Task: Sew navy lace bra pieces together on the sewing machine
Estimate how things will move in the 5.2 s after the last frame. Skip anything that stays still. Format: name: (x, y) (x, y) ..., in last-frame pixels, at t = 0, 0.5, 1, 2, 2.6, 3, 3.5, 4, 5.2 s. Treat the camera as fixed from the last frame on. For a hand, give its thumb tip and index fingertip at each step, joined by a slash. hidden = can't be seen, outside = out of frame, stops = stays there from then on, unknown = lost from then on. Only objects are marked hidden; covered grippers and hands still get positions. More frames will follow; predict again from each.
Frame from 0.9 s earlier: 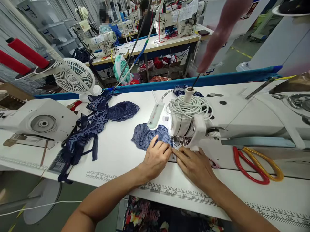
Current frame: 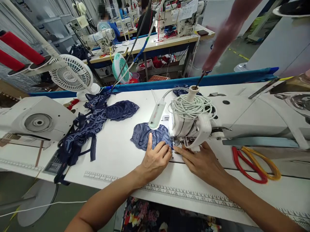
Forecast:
navy lace bra cup: (148, 135) (149, 133) (151, 127) (150, 127) (150, 127) (150, 127) (150, 129) (147, 133) (153, 146)
left hand: (168, 153)/(172, 150) (166, 152)/(172, 147) (162, 146)/(170, 141) (159, 144)/(169, 140) (160, 144)/(170, 139) (159, 144)/(170, 140) (156, 150)/(171, 143) (155, 151)/(166, 145) (164, 161)/(163, 162)
right hand: (187, 151)/(175, 147) (188, 152)/(181, 151) (187, 151)/(182, 150) (187, 151)/(183, 150) (191, 149)/(187, 146) (195, 148)/(189, 148) (194, 147)/(189, 147) (190, 148)/(189, 152) (172, 161)/(162, 156)

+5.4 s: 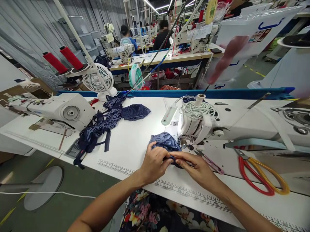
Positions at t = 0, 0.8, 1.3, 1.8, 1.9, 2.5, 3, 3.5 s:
navy lace bra cup: (165, 144) (172, 161) (169, 157) stops
left hand: (171, 157)/(168, 159) (174, 162)/(173, 165) (165, 165)/(169, 171) (164, 172)/(165, 180) (164, 172)/(165, 180) (171, 173)/(174, 175) (174, 165)/(175, 166) (174, 165)/(175, 168)
right hand: (177, 160)/(169, 155) (179, 161)/(181, 166) (185, 170)/(185, 175) (188, 178)/(183, 183) (187, 178)/(183, 184) (185, 174)/(183, 177) (184, 166)/(180, 166) (183, 168)/(179, 169)

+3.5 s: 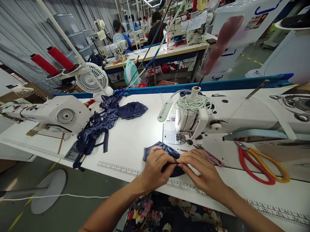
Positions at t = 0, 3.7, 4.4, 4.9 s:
navy lace bra cup: (166, 155) (200, 191) (212, 200) (212, 200)
pink thread snips: (210, 156) (221, 183) (225, 178) (224, 176)
left hand: (173, 162)/(174, 164) (190, 163)/(184, 167) (202, 177)/(200, 170) (197, 167)/(190, 173)
right hand: (183, 164)/(179, 165) (205, 181)/(204, 173) (205, 173)/(202, 177) (205, 168)/(206, 174)

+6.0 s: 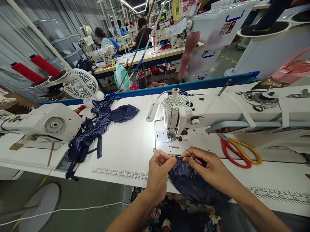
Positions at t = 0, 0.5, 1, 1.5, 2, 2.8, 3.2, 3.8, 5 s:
navy lace bra cup: (193, 182) (186, 179) (187, 180) (144, 178) (139, 146) (145, 132) stops
pink thread snips: (198, 160) (185, 152) (187, 154) (197, 150) (208, 145) stops
left hand: (177, 157)/(169, 162) (167, 155)/(160, 157) (172, 157)/(165, 153) (164, 152)/(169, 157) (162, 146)/(167, 146) (161, 137)/(167, 132) (163, 142)/(168, 142) (158, 144)/(167, 141) (159, 143)/(167, 137)
right hand: (184, 157)/(187, 163) (173, 153)/(175, 157) (175, 154)/(176, 156) (189, 152)/(192, 149) (189, 149)/(174, 145) unknown

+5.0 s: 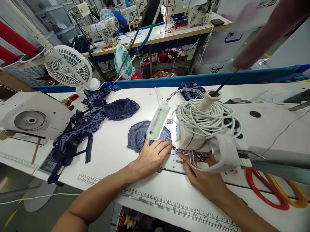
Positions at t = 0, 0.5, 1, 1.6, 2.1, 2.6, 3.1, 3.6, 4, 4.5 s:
navy lace bra cup: (145, 135) (144, 135) (144, 134) (144, 134) (145, 134) (145, 135) (145, 134) (143, 134) (138, 169) (151, 197)
left hand: (160, 154)/(171, 147) (162, 153)/(170, 148) (163, 153)/(170, 147) (163, 153)/(171, 149) (161, 154)/(171, 151) (161, 155)/(172, 152) (163, 155)/(171, 149) (154, 144)/(157, 145) (149, 183)/(154, 182) (163, 203)/(162, 200)

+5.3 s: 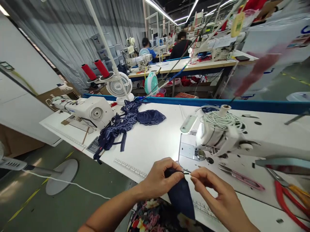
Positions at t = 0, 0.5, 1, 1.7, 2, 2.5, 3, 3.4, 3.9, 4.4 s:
navy lace bra cup: (180, 192) (148, 136) (138, 123) (163, 192) (182, 192) (181, 194) (178, 196) (169, 192) stops
navy lace bra cup: (151, 117) (151, 117) (145, 117) (196, 198) (197, 190) (194, 197) (194, 199) (184, 193) (185, 193) (188, 195)
left hand: (181, 170)/(180, 172) (154, 120)/(154, 121) (150, 114)/(147, 117) (178, 178)/(178, 178) (190, 177)/(189, 179) (198, 179)/(195, 180) (198, 176)/(192, 180) (183, 173)/(181, 173) (177, 170)/(178, 172) (186, 171)/(184, 174)
right hand: (193, 177)/(193, 180) (190, 169)/(191, 171) (191, 167)/(191, 167) (199, 172)/(199, 176) (199, 174)/(196, 175) (200, 179)/(195, 177) (200, 180)/(197, 180) (185, 174)/(184, 177) (184, 171)/(183, 174) (190, 174)/(187, 176)

